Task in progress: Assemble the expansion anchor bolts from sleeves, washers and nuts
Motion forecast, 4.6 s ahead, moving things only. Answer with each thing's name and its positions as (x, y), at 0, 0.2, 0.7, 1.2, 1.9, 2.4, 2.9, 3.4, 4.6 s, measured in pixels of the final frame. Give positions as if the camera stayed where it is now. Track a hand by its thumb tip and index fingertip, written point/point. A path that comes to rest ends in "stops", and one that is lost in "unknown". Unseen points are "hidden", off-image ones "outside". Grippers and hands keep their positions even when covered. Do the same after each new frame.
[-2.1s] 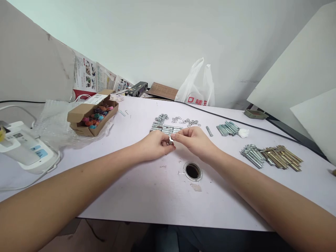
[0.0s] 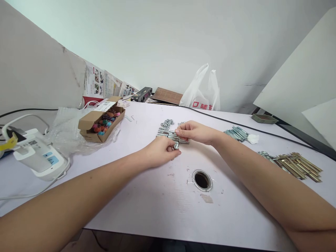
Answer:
small silver washer: (177, 133) (177, 145) (177, 146) (176, 146) (176, 146) hidden hidden hidden hidden
left hand: (181, 152)/(170, 156) (180, 152)/(169, 155) (179, 153)/(170, 156) (180, 152)/(169, 155) (181, 153)/(171, 157) (181, 154)/(171, 157) (181, 154)/(172, 157) (183, 155)/(176, 158) (186, 158)/(181, 156)
right hand: (176, 133)/(185, 140) (173, 127)/(178, 131) (169, 126)/(174, 129) (170, 130)/(175, 131) (182, 145)/(177, 144) (179, 154)/(176, 144) (181, 153)/(175, 143) (191, 138)/(196, 155) unknown

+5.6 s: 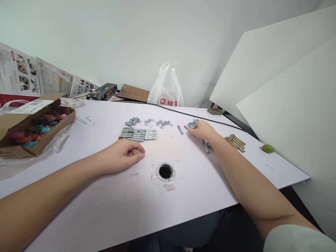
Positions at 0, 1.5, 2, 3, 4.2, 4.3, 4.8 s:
right hand: (193, 132)/(197, 134) (156, 126)/(162, 130) (155, 128)/(160, 128) (150, 130)/(155, 130) (150, 138)/(157, 135) (149, 137)/(156, 134) (143, 139)/(149, 135)

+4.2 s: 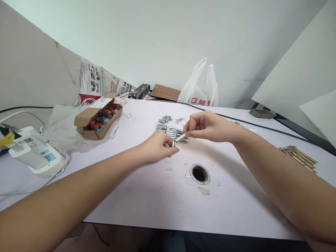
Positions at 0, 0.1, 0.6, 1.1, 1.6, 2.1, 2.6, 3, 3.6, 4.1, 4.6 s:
silver expansion sleeve: (181, 137) (180, 137) (177, 136) (175, 140) (174, 140) (175, 141) (174, 143) stops
left hand: (180, 150)/(173, 153) (180, 150)/(173, 153) (180, 150)/(172, 154) (180, 150)/(174, 154) (180, 151)/(172, 154) (179, 151)/(171, 154) (177, 152)/(173, 153) (177, 149)/(166, 152) (177, 151)/(168, 154) (178, 152)/(174, 154) (177, 152)/(174, 155)
right hand: (189, 136)/(196, 134) (188, 135)/(195, 132) (185, 136)/(191, 132) (180, 139)/(185, 139) (176, 135)/(179, 137) (173, 134)/(180, 140) (172, 137)/(177, 142) (172, 138)/(177, 145) (198, 125)/(199, 126) (181, 125)/(182, 126) (183, 126)/(187, 128)

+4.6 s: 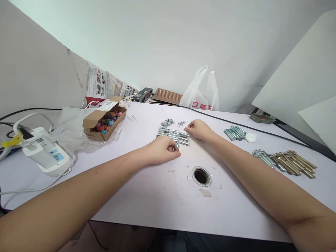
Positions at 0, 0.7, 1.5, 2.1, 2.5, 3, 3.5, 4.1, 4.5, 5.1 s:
small silver washer: (185, 129) (177, 133) (176, 145) hidden hidden hidden hidden hidden hidden hidden
left hand: (179, 154)/(176, 157) (179, 155)/(175, 157) (178, 154)/(171, 157) (178, 153)/(170, 155) (180, 153)/(170, 155) (180, 153)/(169, 155) (181, 154)/(171, 157) (182, 154)/(175, 157) stops
right hand: (184, 129)/(189, 131) (176, 131)/(180, 138) (167, 125)/(168, 125) (178, 144)/(178, 144) (179, 146)/(173, 145) (179, 146)/(172, 145) (176, 147)/(173, 142) (186, 134)/(180, 138) (183, 138)/(178, 137) (180, 143)/(171, 145)

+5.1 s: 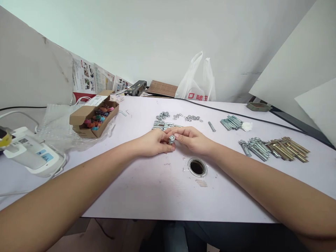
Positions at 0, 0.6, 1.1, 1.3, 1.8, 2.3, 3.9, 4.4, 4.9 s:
left hand: (175, 149)/(171, 151) (175, 149)/(164, 150) (175, 149)/(171, 152) (175, 149)/(170, 152) (174, 149)/(173, 151) (175, 149)/(169, 153) (183, 145)/(186, 130) (182, 151)/(188, 138) (172, 132)/(175, 120)
right hand: (174, 136)/(165, 139) (172, 140)/(168, 138) (181, 128)/(180, 135) (184, 124)/(177, 139) (187, 122)/(187, 142) (177, 131)/(178, 142) (205, 137)/(215, 143) (166, 116)/(175, 124) (213, 100)/(213, 107)

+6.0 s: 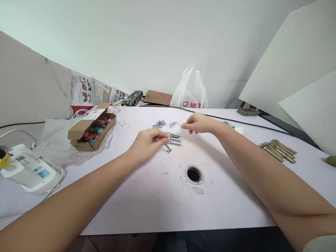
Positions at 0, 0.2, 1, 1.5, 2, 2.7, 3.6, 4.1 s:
silver expansion sleeve: hidden hidden hidden hidden (174, 136) (176, 136) (167, 145) (166, 146)
left hand: (168, 140)/(168, 139) (170, 144)/(170, 142) (172, 147)/(169, 144) (171, 158)/(171, 155) (170, 155)/(170, 155) (170, 155)/(169, 154) (170, 156)/(169, 155) (170, 156)/(170, 152)
right hand: (182, 129)/(188, 133) (194, 127)/(199, 128) (212, 124)/(214, 123) (207, 125)/(211, 123) (179, 138)/(180, 139) (179, 137)/(184, 139) (168, 141)/(180, 140) (178, 137)/(178, 142)

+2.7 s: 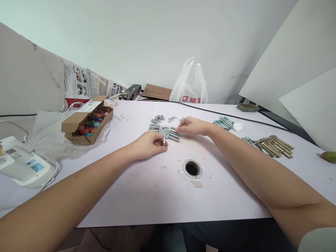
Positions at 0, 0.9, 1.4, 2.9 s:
silver expansion sleeve: (175, 130) (166, 139) (165, 141) (163, 141)
right hand: (178, 132)/(183, 133) (166, 135)/(179, 134) (177, 131)/(177, 136) (174, 121)/(175, 122)

